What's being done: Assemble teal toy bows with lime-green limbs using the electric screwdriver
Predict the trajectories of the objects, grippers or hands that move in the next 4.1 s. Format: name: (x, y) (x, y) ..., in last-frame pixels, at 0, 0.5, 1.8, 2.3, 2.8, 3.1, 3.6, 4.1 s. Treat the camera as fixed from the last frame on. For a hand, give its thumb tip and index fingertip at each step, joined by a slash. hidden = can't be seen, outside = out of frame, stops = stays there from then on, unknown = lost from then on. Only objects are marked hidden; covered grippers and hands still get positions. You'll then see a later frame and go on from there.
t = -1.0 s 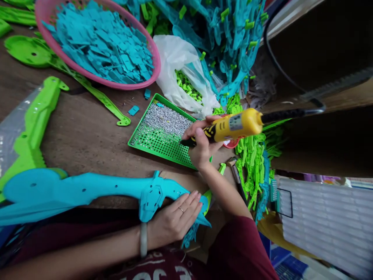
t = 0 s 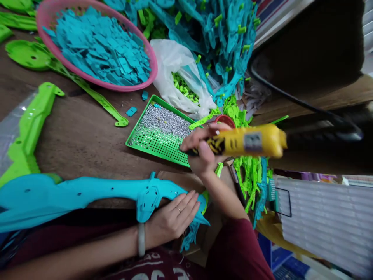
yellow electric screwdriver: (236, 142) (217, 127) outside (262, 245) outside outside hidden outside
teal toy bow with lime-green limbs: (128, 190) (128, 194) (138, 206) (119, 194) (131, 198) (133, 206) (129, 221) (142, 215)
left hand: (190, 218)/(199, 205) (188, 219)/(198, 210) (203, 245)/(206, 240) (174, 206)/(164, 185) (183, 217)/(183, 202) (206, 254)/(208, 247) outside (204, 238)/(207, 226)
right hand: (198, 145)/(202, 130) (193, 127)/(201, 120) outside (231, 224)/(243, 216) unknown

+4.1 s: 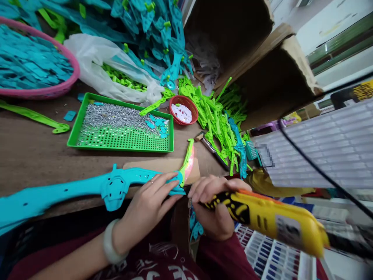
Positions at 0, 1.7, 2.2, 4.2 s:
yellow electric screwdriver: (259, 215) hidden (191, 98) (163, 115)
teal toy bow with lime-green limbs: (93, 186) (92, 183) (95, 181) (94, 174)
left hand: (176, 193)/(179, 183) (167, 185)/(169, 176) (146, 159)/(149, 146) (72, 200)/(92, 171)

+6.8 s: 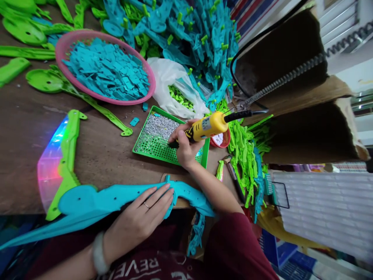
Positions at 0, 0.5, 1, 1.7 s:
yellow electric screwdriver: (201, 129) (253, 164) (209, 231) (229, 127)
left hand: (164, 211)/(175, 196) (165, 211)/(175, 197) (161, 209)/(171, 199) (168, 154)/(171, 141)
right hand: (180, 131)/(189, 123) (211, 166)/(221, 147) (168, 232)/(178, 207) (209, 124)/(215, 107)

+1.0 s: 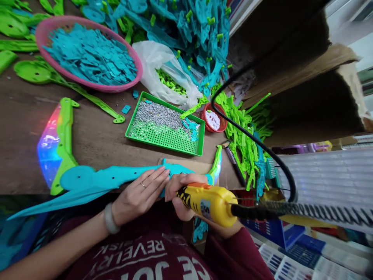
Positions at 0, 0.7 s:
yellow electric screwdriver: (204, 202) (213, 93)
left hand: (161, 190)/(170, 179) (160, 133)/(163, 121)
right hand: (164, 204)/(174, 183) (191, 90)/(198, 74)

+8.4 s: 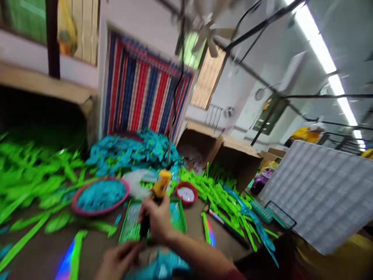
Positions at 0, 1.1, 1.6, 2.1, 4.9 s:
yellow electric screwdriver: (156, 196) hidden (115, 203) (119, 180) (119, 180)
teal toy bow with lime-green limbs: (160, 264) (115, 275) (117, 276) outside outside
left hand: (151, 230)/(151, 230) outside outside outside unknown

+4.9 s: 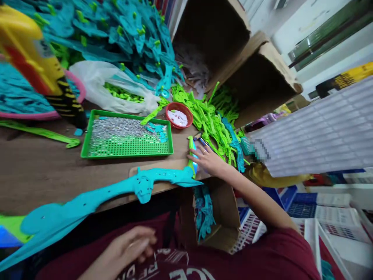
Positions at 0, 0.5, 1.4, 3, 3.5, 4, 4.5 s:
teal toy bow with lime-green limbs: (122, 187) (103, 195) (109, 191) (130, 173) (120, 170) (126, 171) (110, 190)
small hammer with black handle: (205, 145) (205, 145) (209, 146) (150, 176) outside (87, 172) (160, 163)
right hand: (197, 161)/(188, 158) (199, 183)/(194, 177) (212, 153)/(210, 150) (168, 188)/(145, 175) outside (107, 172)/(73, 170) (173, 143)/(172, 140)

